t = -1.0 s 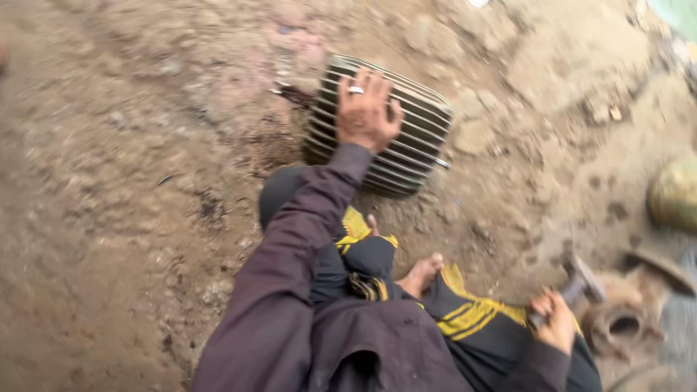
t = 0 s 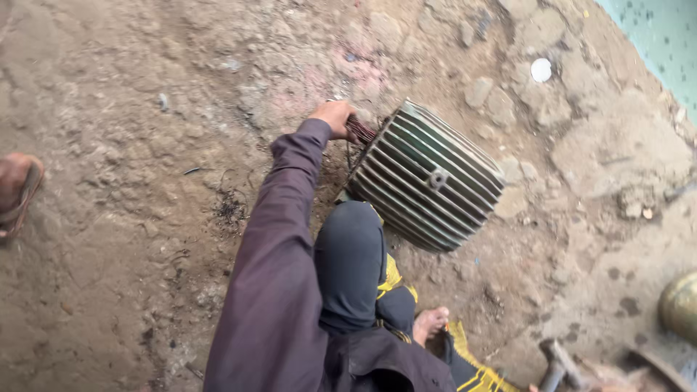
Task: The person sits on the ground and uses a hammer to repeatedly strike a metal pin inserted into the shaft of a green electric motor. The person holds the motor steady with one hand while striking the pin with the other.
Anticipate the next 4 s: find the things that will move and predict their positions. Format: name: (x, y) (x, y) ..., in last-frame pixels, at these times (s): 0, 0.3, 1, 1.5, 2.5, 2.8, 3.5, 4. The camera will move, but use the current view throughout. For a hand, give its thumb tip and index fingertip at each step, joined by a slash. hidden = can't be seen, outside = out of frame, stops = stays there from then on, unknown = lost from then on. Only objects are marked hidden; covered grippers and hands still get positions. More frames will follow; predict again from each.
metal hammer: (555, 371) (551, 363) (532, 365) (478, 272) outside (479, 256) (525, 317) outside
green finned electric motor housing: (427, 176) (425, 178) (416, 179) (398, 174) stops
left hand: (364, 148)/(357, 127) (360, 134)/(372, 123) (379, 113)/(359, 124) (373, 106)/(349, 121) (371, 107)/(347, 120) (372, 107)/(353, 118) (376, 107)/(353, 117) (379, 102)/(347, 120)
right hand: (529, 349)/(537, 368) (526, 364)/(532, 383) (509, 376)/(510, 384) (460, 294)/(463, 299) outside (464, 287)/(462, 288) (493, 317)/(491, 315) outside

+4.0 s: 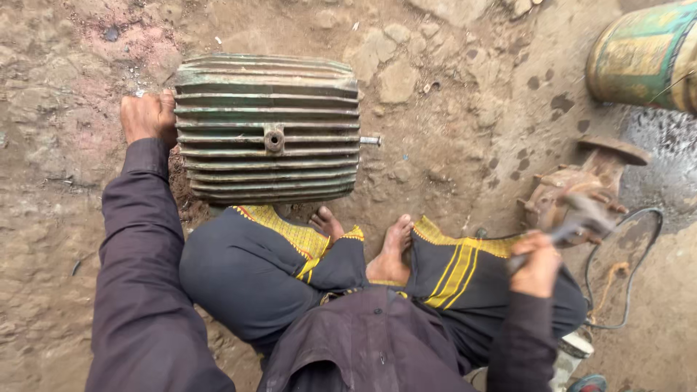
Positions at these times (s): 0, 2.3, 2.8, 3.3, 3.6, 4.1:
metal hammer: (566, 228) (573, 229) (440, 206) (380, 173) (459, 204) (379, 157)
green finned electric motor housing: (268, 130) (261, 132) (255, 128) (236, 122) (235, 125) (230, 126)
left hand: (173, 69)/(163, 112) (168, 64)/(157, 107) (163, 68)/(150, 100) (141, 71)/(139, 83) (132, 76)/(139, 66) (136, 80)/(138, 84)
right hand: (530, 234)/(530, 230) (531, 217)/(533, 213) (423, 238)/(427, 245) (369, 211)/(367, 211) (441, 235)/(440, 242) (357, 198)/(359, 193)

